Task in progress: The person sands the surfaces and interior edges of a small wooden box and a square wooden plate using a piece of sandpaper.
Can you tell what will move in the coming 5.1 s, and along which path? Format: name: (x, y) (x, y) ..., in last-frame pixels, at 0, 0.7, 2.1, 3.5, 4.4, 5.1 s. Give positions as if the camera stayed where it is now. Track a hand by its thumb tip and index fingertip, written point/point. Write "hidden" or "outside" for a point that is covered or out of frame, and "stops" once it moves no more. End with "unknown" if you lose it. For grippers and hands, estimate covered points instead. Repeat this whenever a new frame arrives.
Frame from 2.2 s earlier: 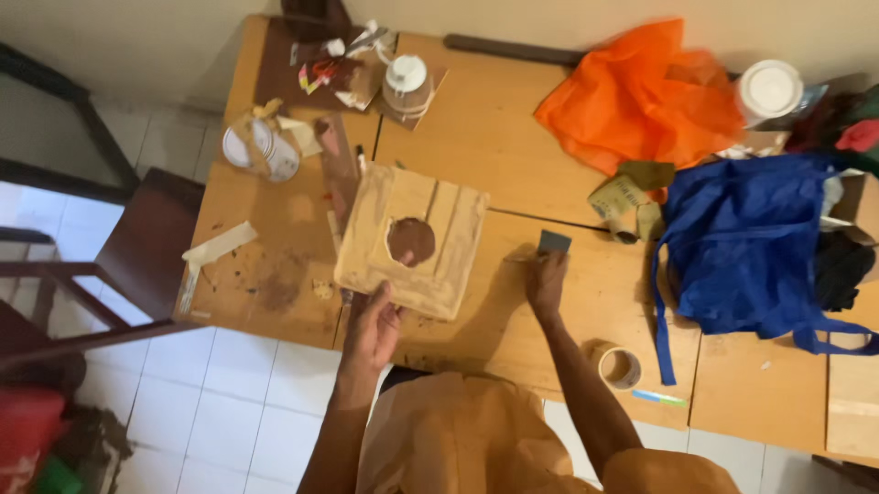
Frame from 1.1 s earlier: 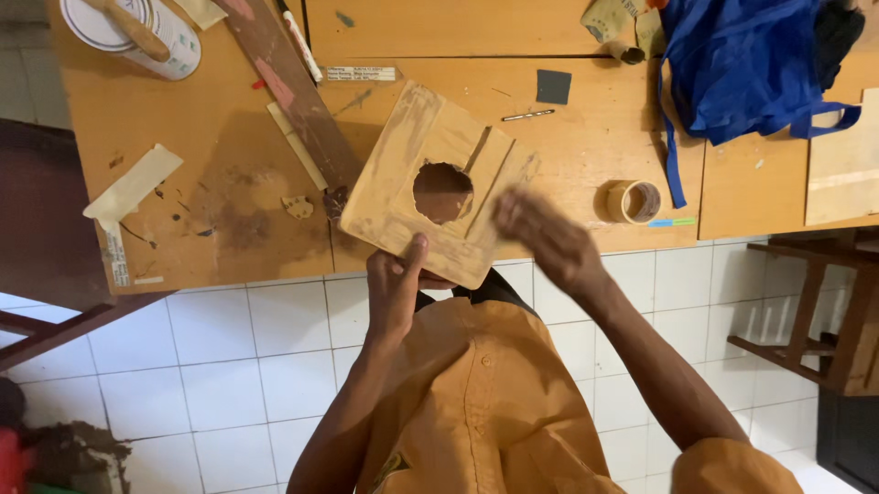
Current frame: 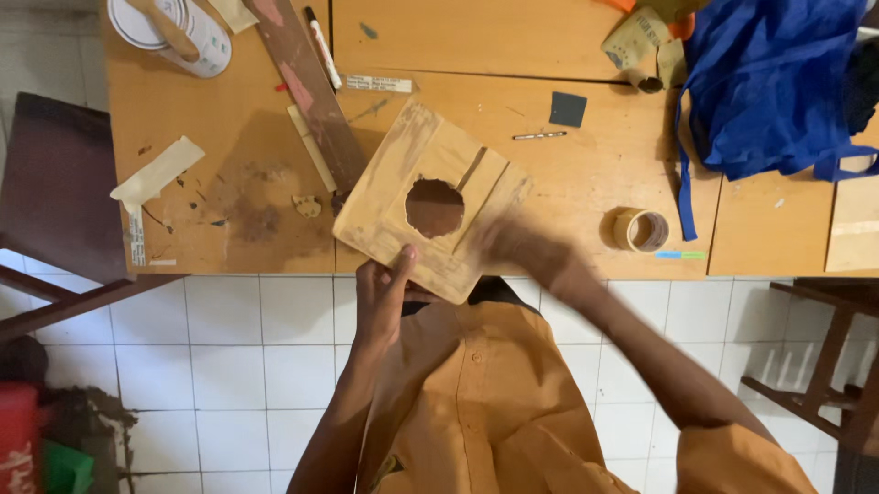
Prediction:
small wooden box with a round hole: (431, 202) (435, 201) (462, 203) stops
folded olive-backed sandpaper piece: hidden hidden hidden (546, 185) (539, 212) (517, 233)
left hand: (412, 246)/(416, 254) (414, 234)/(414, 251) (458, 278)/(462, 318) (515, 175)/(523, 141) (517, 164)/(528, 138) (527, 167)/(532, 141)
right hand: (512, 252)/(483, 251) (498, 266)/(471, 257) (535, 239)/(524, 207) (541, 173)/(561, 179) (535, 181)/(549, 217) (524, 212)/(539, 250)

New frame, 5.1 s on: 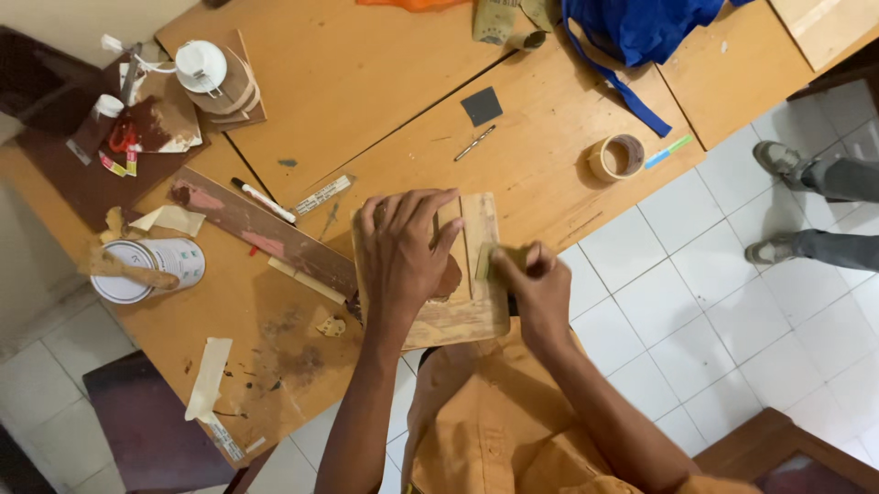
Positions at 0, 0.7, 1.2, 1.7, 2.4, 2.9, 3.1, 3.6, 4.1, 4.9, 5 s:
small wooden box with a round hole: (434, 270) (434, 269) (433, 273) (429, 272) (432, 268) (434, 271) (430, 270) (430, 280) (447, 217) (440, 215) (437, 216)
folded olive-backed sandpaper piece: (497, 263) (505, 261) (493, 280) (489, 293) (479, 192) (482, 185) (492, 262) (557, 314) (529, 248) (489, 265) (483, 274)
left hand: (463, 219)/(452, 194) (464, 217)/(454, 193) (457, 216)/(451, 193) (452, 220)/(448, 196) (431, 212)/(449, 194) (430, 214)/(449, 193) (428, 215)/(445, 198) (466, 299)/(515, 270) (479, 192)/(479, 149) (454, 207)/(453, 156) (455, 214)/(465, 168)
right hand: (490, 244)/(526, 264) (491, 249)/(526, 268) (489, 269)/(525, 286) (475, 277)/(513, 289) (466, 190)/(506, 198) (469, 180)/(510, 189) (477, 256)/(518, 271) (552, 311)/(568, 295) (519, 244)/(521, 239) (494, 285)/(485, 261) (484, 306)/(469, 283)

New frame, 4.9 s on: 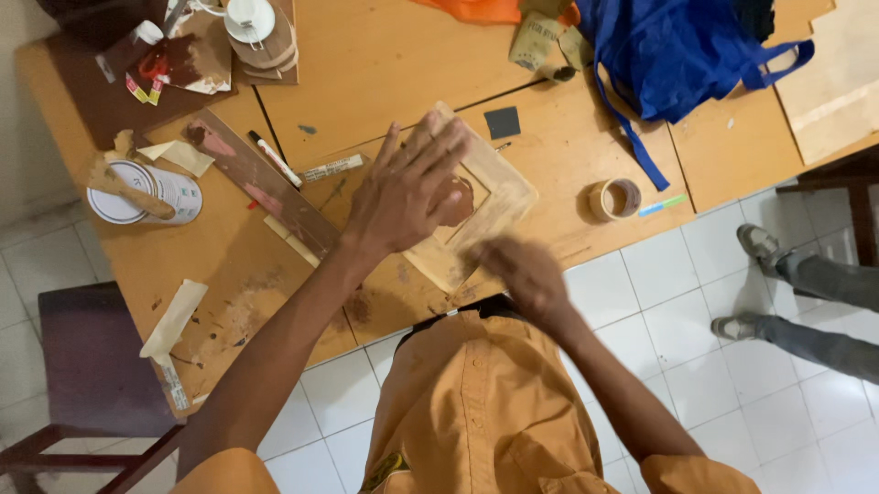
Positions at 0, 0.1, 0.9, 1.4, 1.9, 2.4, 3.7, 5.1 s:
folded olive-backed sandpaper piece: (481, 257) (473, 264) (533, 194) (495, 229) (455, 265) hidden (530, 194) (495, 156)
left hand: (460, 195)/(471, 147) (460, 201)/(479, 161) (454, 203)/(484, 175) (452, 194)/(487, 168) (452, 196)/(488, 170) (447, 197)/(483, 169) stops
right hand: (481, 277)/(477, 252) (467, 295)/(459, 269) (532, 231)/(502, 215) (497, 253)/(478, 238) (526, 212)/(499, 200) (478, 251)/(451, 241) (512, 228)/(503, 204) (511, 175)/(482, 167)

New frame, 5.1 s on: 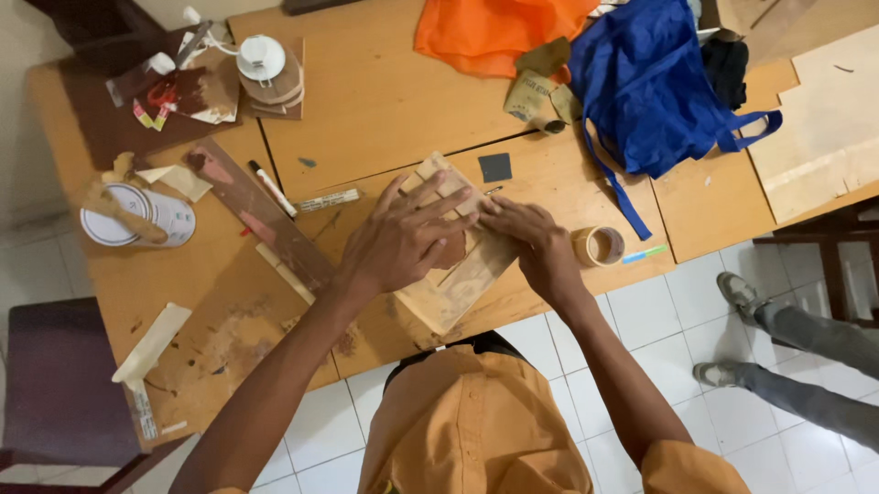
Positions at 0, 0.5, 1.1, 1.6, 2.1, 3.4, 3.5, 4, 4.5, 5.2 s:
small wooden box with a round hole: (439, 247) (435, 247) (439, 244) (416, 200) (406, 216) stops
folded olive-backed sandpaper piece: (492, 209) hidden hidden (516, 292) (469, 230) (428, 265) (429, 262) (492, 206) (429, 289) (443, 279)
left hand: (443, 239)/(474, 219) (436, 238)/(452, 181) (450, 229)/(484, 185) (419, 180)/(422, 129) (399, 197)/(381, 137) stops
right hand: (506, 227)/(479, 217) (463, 189)/(438, 184) (524, 302)/(498, 291) (506, 309)/(482, 302) (476, 261)/(443, 249) (448, 276)/(422, 256) (442, 271)/(424, 259) (489, 250)/(461, 228) (448, 297)/(416, 274) (475, 272)/(453, 263)

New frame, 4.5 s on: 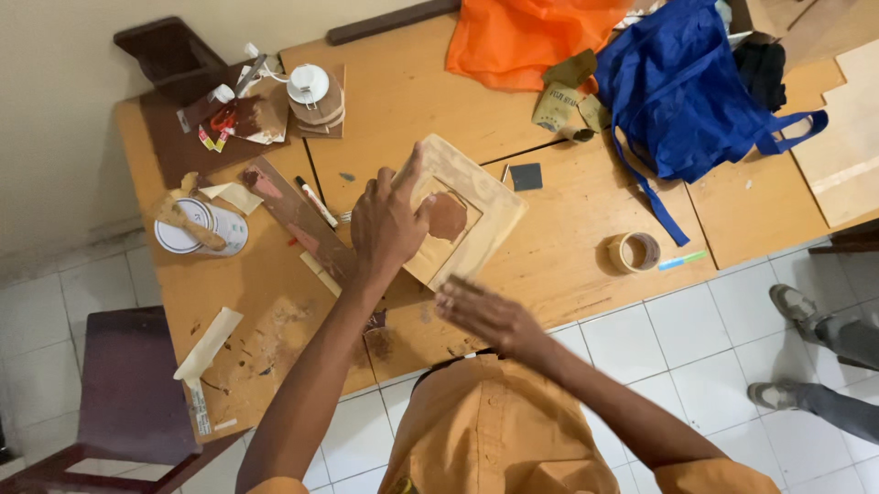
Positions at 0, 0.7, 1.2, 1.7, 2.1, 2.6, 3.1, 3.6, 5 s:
small wooden box with a round hole: (442, 215) (440, 219) (441, 221) (448, 218) (444, 227) (439, 226) (439, 227) (438, 226) (452, 243)
folded olive-backed sandpaper piece: (460, 291) (473, 285) (525, 225) (469, 294) (489, 261) (512, 207) (445, 291) (520, 215) (514, 246)
left hand: (432, 201)/(419, 146) (431, 204)/(419, 149) (430, 206)/(418, 151) (434, 205)/(422, 151) (431, 208)/(418, 155) (427, 210)/(413, 159) (424, 211)/(409, 159) (425, 212)/(409, 161) (448, 226)/(456, 171)
right hand: (478, 298)/(448, 277) (504, 278)/(483, 270) (504, 265)/(482, 255) (494, 268)/(481, 260) (518, 259)/(490, 248) (503, 247)/(476, 240) (472, 270)/(439, 265) (525, 244)/(493, 238) (530, 248)/(505, 245)

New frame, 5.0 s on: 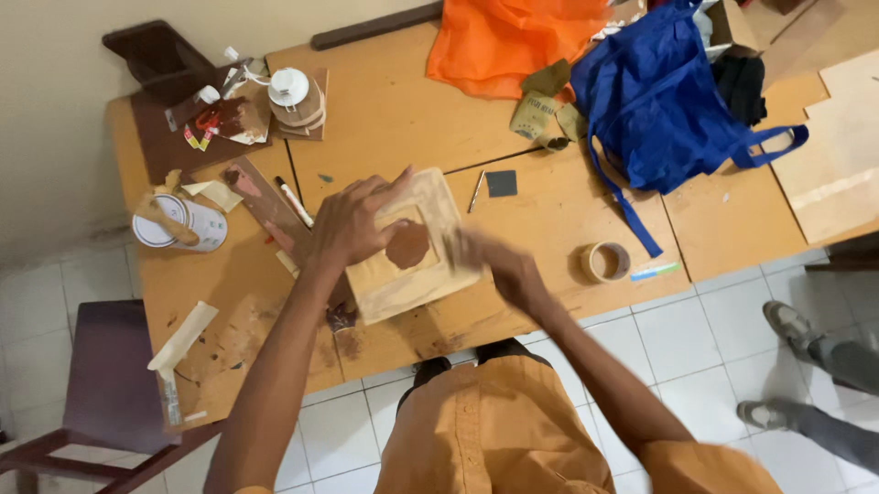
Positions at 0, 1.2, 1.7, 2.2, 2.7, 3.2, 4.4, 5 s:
small wooden box with a round hole: (408, 244) (415, 231) (414, 228) (409, 234) stops
folded olive-backed sandpaper piece: (464, 248) (544, 260) (445, 287) (467, 257) (476, 200) (453, 229) hidden hidden
left hand: (404, 228)/(413, 173) (410, 218)/(402, 163) (393, 216)/(370, 170) (391, 216)/(366, 167) (362, 214)/(372, 174) (363, 210)/(374, 173) (431, 233)/(461, 208) (441, 232)/(463, 206)
right hand: (480, 252)/(455, 248) (542, 279)/(530, 258) (457, 302)/(430, 288) (464, 281)/(433, 267) (479, 225)/(444, 213) (463, 249)/(430, 237) (511, 423)/(507, 398) (461, 323)/(451, 301)

